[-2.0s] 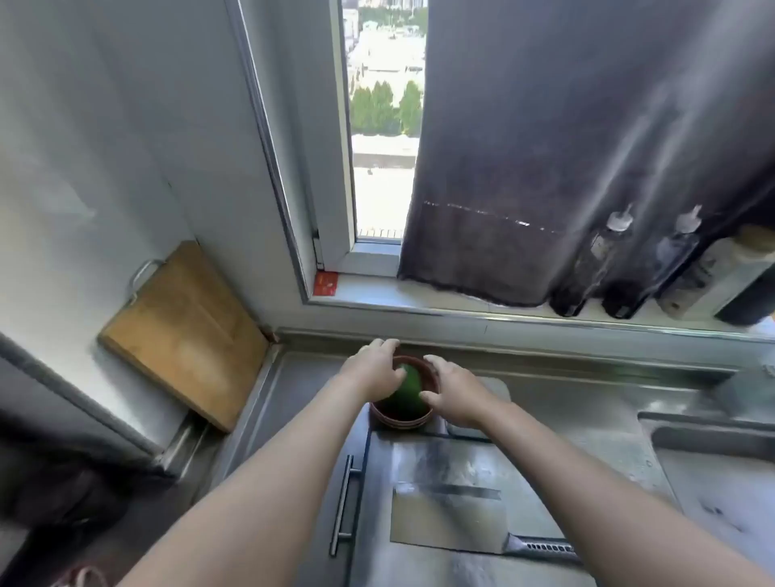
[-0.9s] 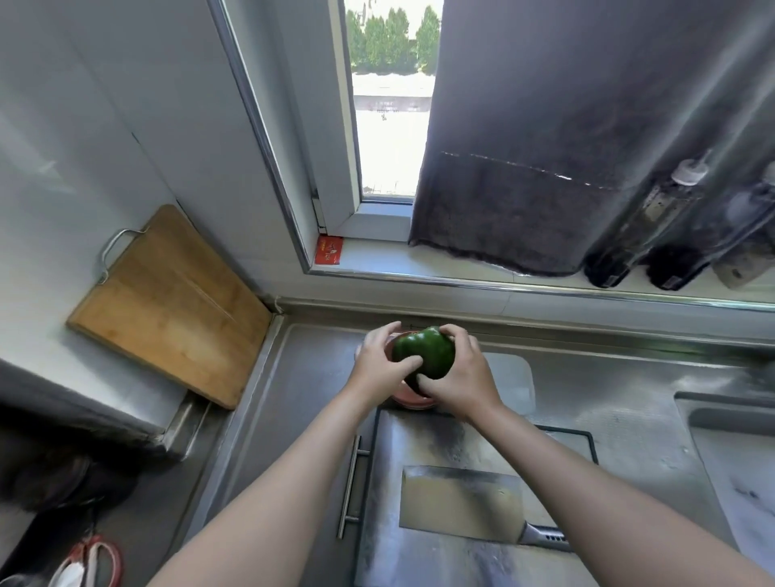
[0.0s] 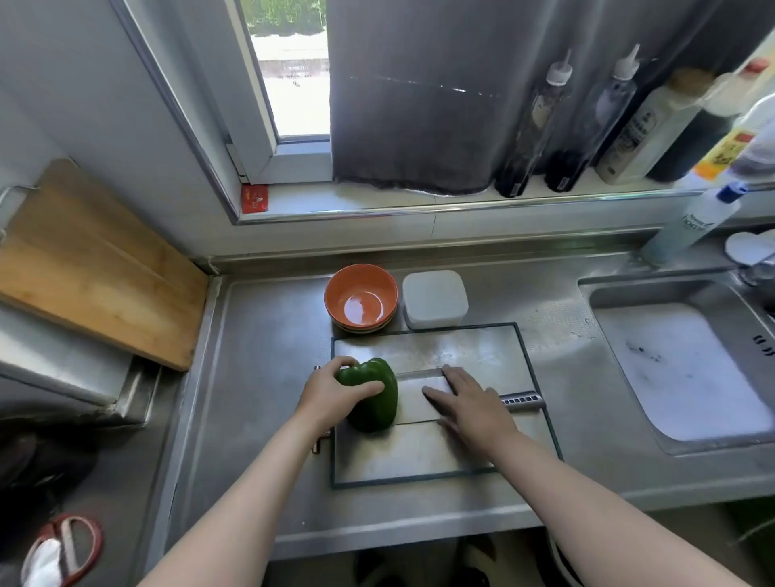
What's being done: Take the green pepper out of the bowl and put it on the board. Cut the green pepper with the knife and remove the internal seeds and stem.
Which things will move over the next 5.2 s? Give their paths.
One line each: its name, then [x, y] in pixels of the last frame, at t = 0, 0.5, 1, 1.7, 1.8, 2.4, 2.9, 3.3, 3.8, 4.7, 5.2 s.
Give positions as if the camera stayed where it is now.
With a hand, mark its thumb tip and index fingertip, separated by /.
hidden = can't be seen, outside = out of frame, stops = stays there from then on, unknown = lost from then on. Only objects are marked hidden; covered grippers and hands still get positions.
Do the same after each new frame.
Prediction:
green bell pepper: [369, 395] [411, 386] [410, 370] [414, 376] [411, 376] [409, 384] [409, 374] [399, 372] stops
steel cleaver knife: [426, 397] [453, 371] [480, 374] [471, 377] [471, 378] [468, 351] [440, 339] [431, 346] [435, 349] [423, 350] [423, 349]
left hand: [382, 385]/[363, 367] [432, 375]/[395, 347] [420, 381]/[392, 355] [434, 399]/[396, 348] [432, 399]/[395, 349] [436, 409]/[388, 362] [410, 370]/[382, 345] [402, 360]/[373, 350] [409, 359]/[379, 344] [399, 356]/[378, 343] [399, 352]/[378, 339]
right hand: [439, 411]/[425, 382] [459, 388]/[457, 364] [432, 376]/[421, 348] [516, 406]/[487, 370] [509, 406]/[485, 371] [496, 374]/[512, 398] [475, 376]/[476, 401] [463, 381]/[461, 401] [468, 381]/[469, 401] [448, 390]/[443, 400] [446, 394]/[445, 406]

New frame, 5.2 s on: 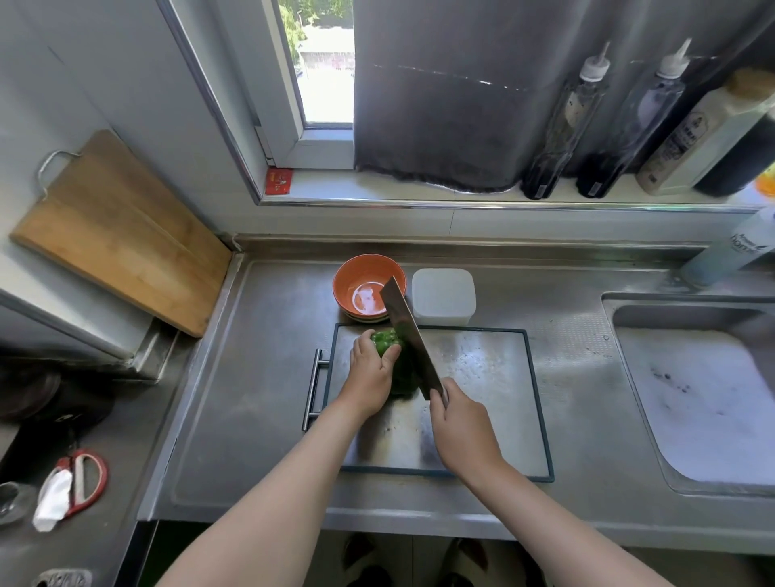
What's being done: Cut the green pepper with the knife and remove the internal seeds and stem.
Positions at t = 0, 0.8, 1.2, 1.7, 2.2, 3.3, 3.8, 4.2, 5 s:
green bell pepper: [394, 362] [391, 358] [387, 361] [401, 371] [418, 375] [398, 369] [392, 362] stops
steel cleaver knife: [413, 343] [418, 372] [413, 360] [436, 315] [445, 337] [431, 347] [422, 347] [422, 350] [414, 341]
left hand: [395, 344]/[377, 329] [384, 333]/[375, 330] [376, 344]/[370, 334] [419, 386]/[399, 353] [433, 394]/[417, 354] [411, 388]/[379, 347] [395, 359]/[372, 326] [401, 354]/[375, 324] [391, 348]/[372, 328]
right hand: [433, 391]/[430, 403] [440, 419]/[434, 425] [446, 400]/[450, 425] [467, 350]/[473, 380] [475, 370]/[478, 398] [455, 388]/[462, 418] [448, 386]/[446, 411] [450, 383]/[450, 409] [451, 371]/[450, 386]

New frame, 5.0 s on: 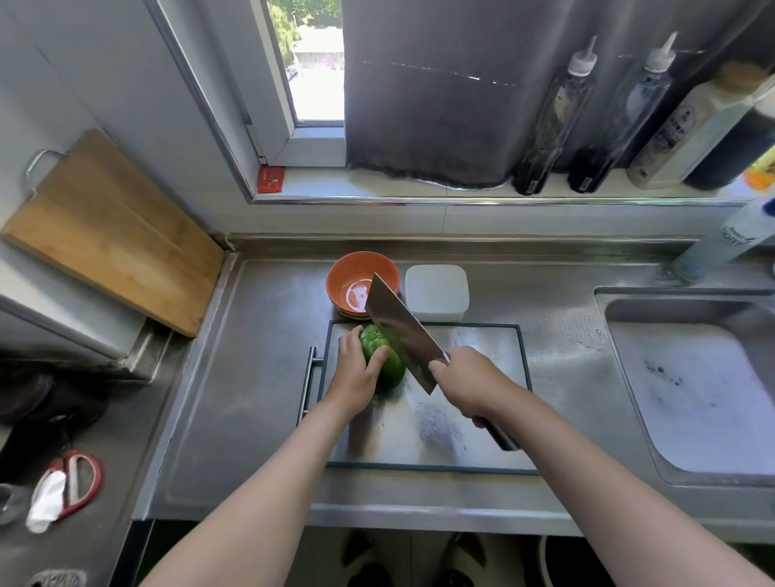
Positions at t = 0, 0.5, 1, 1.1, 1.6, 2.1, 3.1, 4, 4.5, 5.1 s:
green bell pepper: [383, 358] [382, 359] [381, 359] [381, 359] [380, 358] [383, 359] [389, 374] stops
steel cleaver knife: [406, 336] [398, 330] [392, 327] [397, 333] [400, 344] [414, 323] [418, 334] [415, 343] [401, 345] [405, 346]
left hand: [384, 344]/[365, 325] [381, 343]/[363, 327] [373, 341]/[361, 330] [376, 340]/[363, 328] [369, 334]/[359, 327] [396, 349]/[364, 326] [401, 386]/[374, 341] [393, 376]/[373, 340] [392, 367]/[364, 341] [394, 367]/[368, 344]
right hand: [443, 366]/[442, 380] [427, 358]/[426, 376] [414, 367]/[411, 388] [418, 375]/[415, 397] [420, 388]/[419, 407] [442, 357]/[445, 388] [450, 372]/[444, 391] [449, 378]/[444, 397] [438, 381]/[434, 403] [436, 375]/[434, 395]

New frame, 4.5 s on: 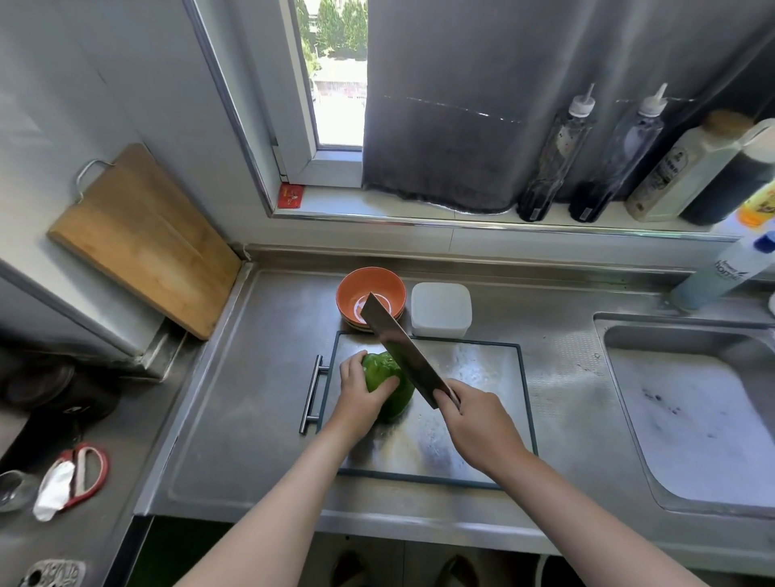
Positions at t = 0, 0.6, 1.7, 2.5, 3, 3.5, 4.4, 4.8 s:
green bell pepper: [387, 385] [392, 387] [371, 380] [366, 393] [377, 398] [387, 385] [394, 393] [394, 389]
steel cleaver knife: [406, 353] [409, 356] [396, 368] [389, 376] [419, 344] [431, 363] [423, 378] [440, 373]
left hand: [396, 376]/[369, 350] [398, 376]/[373, 353] [364, 349]/[358, 353] [350, 359]/[348, 371] [402, 397]/[378, 371] [400, 407]/[378, 373] [398, 404]/[379, 355] [399, 401]/[387, 356]
right hand: [439, 389]/[435, 410] [438, 384]/[435, 404] [418, 410]/[411, 419] [415, 407]/[416, 426] [446, 372]/[446, 397] [470, 390]/[466, 401] [465, 400]/[441, 380] [388, 415]/[404, 353]

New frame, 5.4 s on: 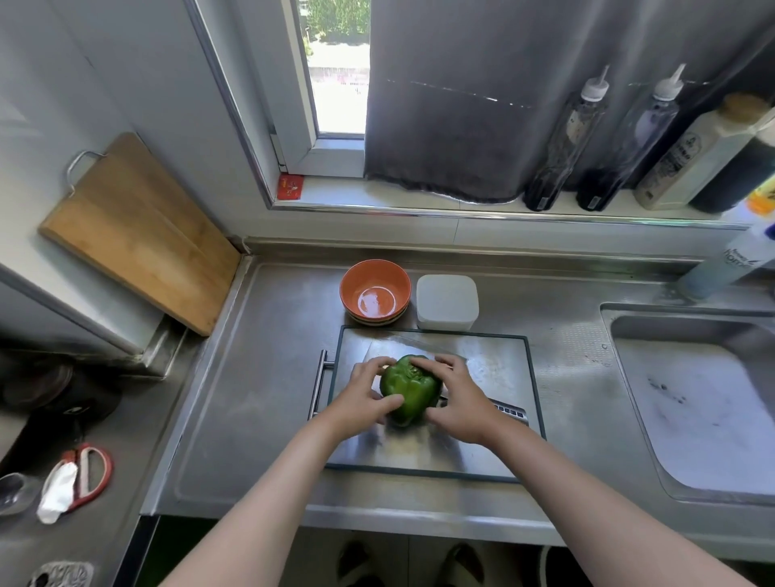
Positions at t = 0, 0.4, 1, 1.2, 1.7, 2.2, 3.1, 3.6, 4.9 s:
green bell pepper: [409, 390] [414, 384] [408, 385] [409, 384] [412, 382] [404, 385] [396, 387] [398, 380] [383, 397]
left hand: [403, 396]/[399, 364] [419, 383]/[409, 350] [419, 385]/[404, 355] [414, 393]/[402, 357] [416, 396]/[409, 361] [409, 399]/[407, 365] [405, 408]/[398, 370] [403, 399]/[388, 366] [383, 411]/[399, 372]
right hand: [422, 414]/[411, 360] [418, 384]/[428, 347] [413, 403]/[423, 348] [406, 415]/[421, 348] [412, 412]/[419, 351] [413, 409]/[410, 359] [404, 409]/[396, 362] [418, 395]/[418, 342] [426, 388]/[404, 350]

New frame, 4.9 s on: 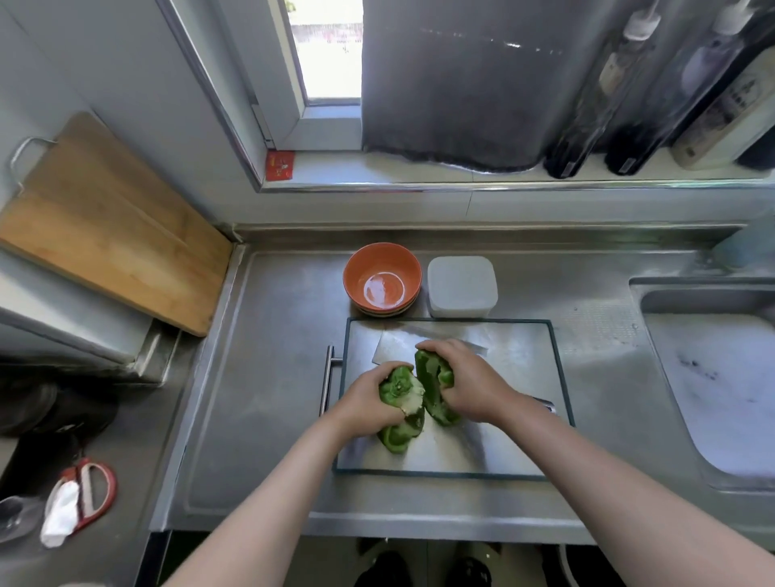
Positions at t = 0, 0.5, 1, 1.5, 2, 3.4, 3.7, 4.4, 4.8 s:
green bell pepper: [401, 407] [402, 400] [402, 400] [424, 419] [409, 419] [423, 390] [421, 391] [437, 399] [437, 403]
steel cleaver knife: [443, 357] [443, 357] [451, 364] [456, 364] [444, 363] [445, 346] [430, 356] [424, 348] [420, 348]
green pepper half: [437, 385] [465, 363] [511, 345] [531, 354] stops
left hand: [400, 416]/[414, 371] [382, 380]/[403, 352] [469, 363]/[479, 360] [423, 371]/[415, 349] [400, 399]/[396, 378] [436, 386]/[413, 366] [428, 368]/[423, 365] [427, 368]/[435, 383] [420, 367]/[422, 368]
right hand: [445, 387]/[419, 346] [486, 360]/[475, 329] [529, 352]/[535, 321] [474, 372]/[466, 359] [491, 401]/[470, 375] [481, 382]/[470, 393] [479, 388]/[467, 390] [463, 380]/[460, 387] [458, 385]/[457, 393]

